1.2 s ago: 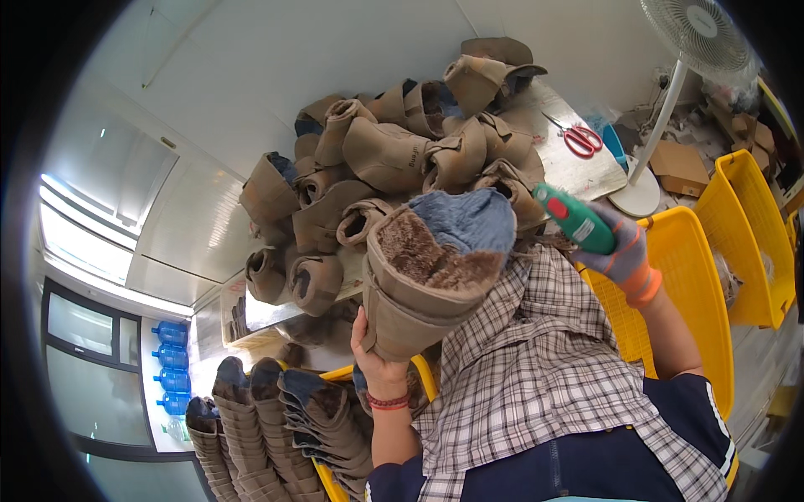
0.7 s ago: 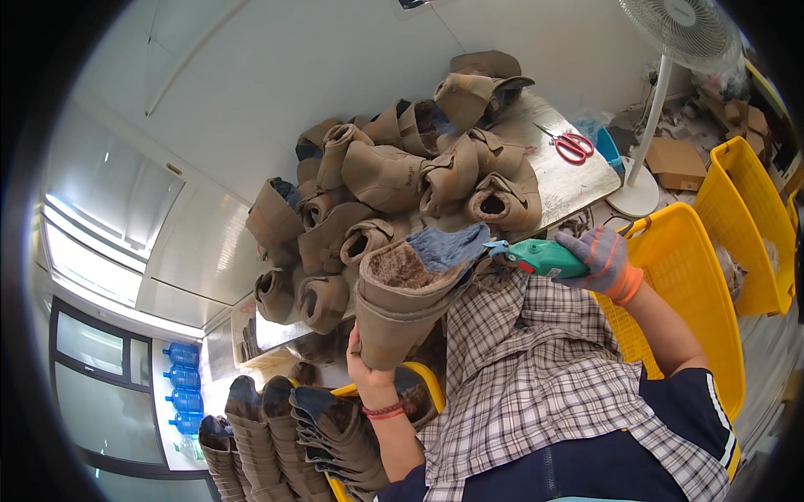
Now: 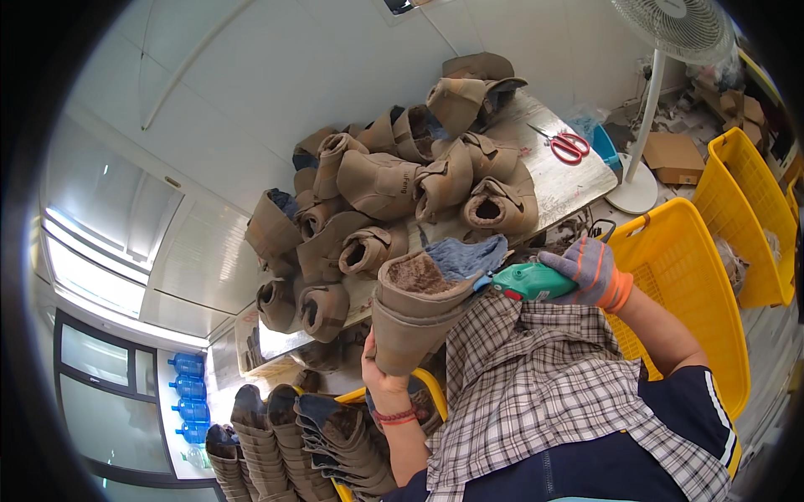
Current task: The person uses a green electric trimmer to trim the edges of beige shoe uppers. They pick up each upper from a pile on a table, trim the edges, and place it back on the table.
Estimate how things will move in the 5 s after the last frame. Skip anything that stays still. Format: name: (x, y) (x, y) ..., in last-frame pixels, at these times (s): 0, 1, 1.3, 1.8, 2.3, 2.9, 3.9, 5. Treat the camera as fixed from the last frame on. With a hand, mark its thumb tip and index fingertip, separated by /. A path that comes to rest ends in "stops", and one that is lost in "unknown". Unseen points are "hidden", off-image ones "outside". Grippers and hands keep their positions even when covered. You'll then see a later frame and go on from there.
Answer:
green electric trimmer: (530, 281) (488, 304) (481, 292) (486, 268) (500, 231) (551, 206) (527, 234) (466, 266)
nested stack of beige shoe uppers: (425, 301) (375, 289) (373, 280) (377, 265) (390, 265) (286, 151) (319, 138) (319, 138)
beige fur-lined shoe upper: (372, 248) (372, 248) (372, 248) (372, 248) (372, 248) (372, 248) (376, 240) (351, 239)
left hand: (371, 335)/(378, 314) (390, 354)/(368, 330) (414, 344)/(393, 330) (444, 320)/(434, 308) (432, 322)/(420, 307) (277, 175)/(271, 191) (311, 256)/(322, 237) (314, 299)/(313, 265)
right hand: (550, 298)/(542, 256) (501, 333)/(500, 279) (492, 325)/(495, 271) (493, 310)/(500, 252) (502, 278)/(512, 228) (548, 245)/(558, 213) (540, 254)/(545, 207) (480, 293)/(481, 235)

